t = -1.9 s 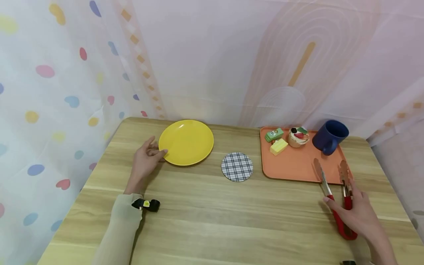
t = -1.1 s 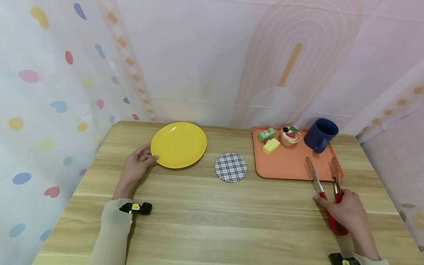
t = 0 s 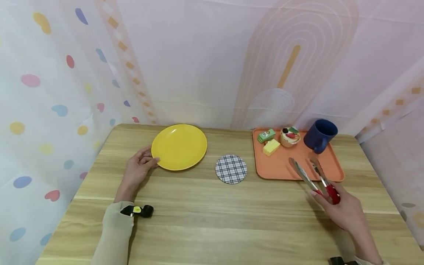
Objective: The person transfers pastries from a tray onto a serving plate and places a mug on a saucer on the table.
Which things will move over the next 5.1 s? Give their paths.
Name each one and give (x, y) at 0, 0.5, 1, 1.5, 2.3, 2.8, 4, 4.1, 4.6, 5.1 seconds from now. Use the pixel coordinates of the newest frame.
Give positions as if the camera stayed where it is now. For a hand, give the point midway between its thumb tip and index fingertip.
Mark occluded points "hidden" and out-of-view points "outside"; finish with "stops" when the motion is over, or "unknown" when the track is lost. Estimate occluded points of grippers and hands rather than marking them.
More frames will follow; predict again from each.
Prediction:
metal tongs with red handles: (321, 187) (313, 180) (305, 176) (298, 173) (293, 166) (292, 164) (285, 162) (284, 162) (276, 160) (266, 159)
yellow cake slice: (271, 147) (271, 147) (271, 147) (271, 147) (271, 147) (272, 145) (265, 141) (264, 141) (257, 139) (245, 138)
right hand: (308, 188) (302, 181) (294, 177) (286, 177) (283, 169) (280, 167) (276, 167) (275, 166) (267, 164) (257, 162)

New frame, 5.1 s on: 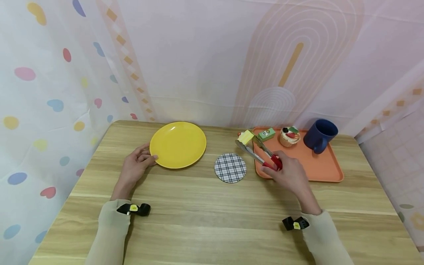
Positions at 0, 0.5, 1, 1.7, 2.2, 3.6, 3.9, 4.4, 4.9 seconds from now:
metal tongs with red handles: (266, 158) (257, 157) (250, 155) (236, 153) (227, 153) (201, 152) (196, 151) (190, 152) (186, 153)
yellow cake slice: (245, 137) (236, 136) (228, 135) (215, 134) (206, 134) (180, 137) (176, 136) (170, 139) (167, 141)
right hand: (256, 162) (248, 161) (240, 157) (228, 157) (219, 157) (194, 157) (189, 157) (184, 157) (180, 156)

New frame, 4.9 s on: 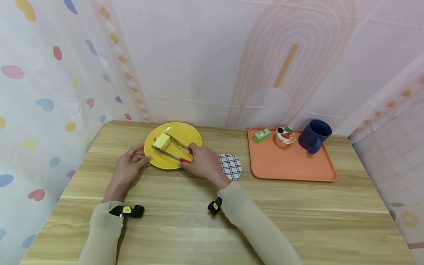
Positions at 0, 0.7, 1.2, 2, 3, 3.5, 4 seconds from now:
metal tongs with red handles: (182, 153) (180, 155) (181, 155) (185, 153) (191, 152) (195, 155) (200, 156)
right hand: (175, 157) (174, 161) (175, 163) (178, 160) (183, 158) (187, 159) (193, 162)

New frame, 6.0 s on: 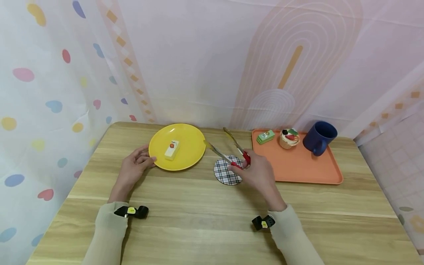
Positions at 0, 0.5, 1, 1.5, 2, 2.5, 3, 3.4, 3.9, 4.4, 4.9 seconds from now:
metal tongs with red handles: (235, 156) (247, 155) (257, 153) (264, 152) (271, 151) (282, 149) (293, 151) (298, 152) (302, 155) stops
right hand: (226, 161) (237, 159) (247, 156) (253, 155) (259, 156) (269, 156) (281, 154) (287, 154) (291, 157) (290, 160) (288, 161)

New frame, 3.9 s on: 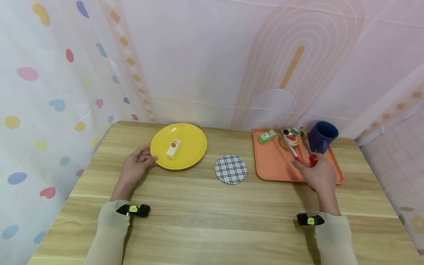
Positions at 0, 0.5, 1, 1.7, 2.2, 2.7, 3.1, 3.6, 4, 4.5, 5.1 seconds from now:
metal tongs with red handles: (303, 155) (303, 156) (301, 157) (299, 157) (301, 157) (302, 154) (299, 153) (293, 153) (288, 154) (280, 155) (275, 157)
fruit-topped cream cupcake: (291, 138) (291, 138) (291, 138) (291, 137) (292, 136) (293, 134) (289, 132) (282, 132) (277, 132) (268, 133) (262, 135)
right hand: (292, 156) (291, 160) (289, 161) (287, 161) (289, 164) (291, 158) (288, 157) (282, 158) (277, 159) (270, 159) (264, 161)

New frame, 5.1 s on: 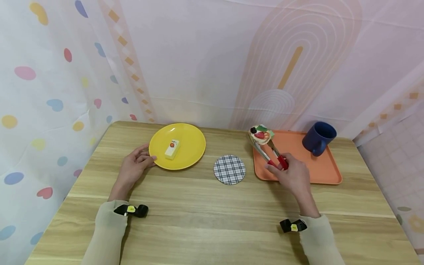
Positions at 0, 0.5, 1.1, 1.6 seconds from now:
metal tongs with red handles: (274, 157) (266, 158) (261, 159) (255, 156)
fruit-topped cream cupcake: (260, 135) (251, 137) (245, 137) (238, 135)
right hand: (263, 161) (256, 163) (250, 163) (244, 160)

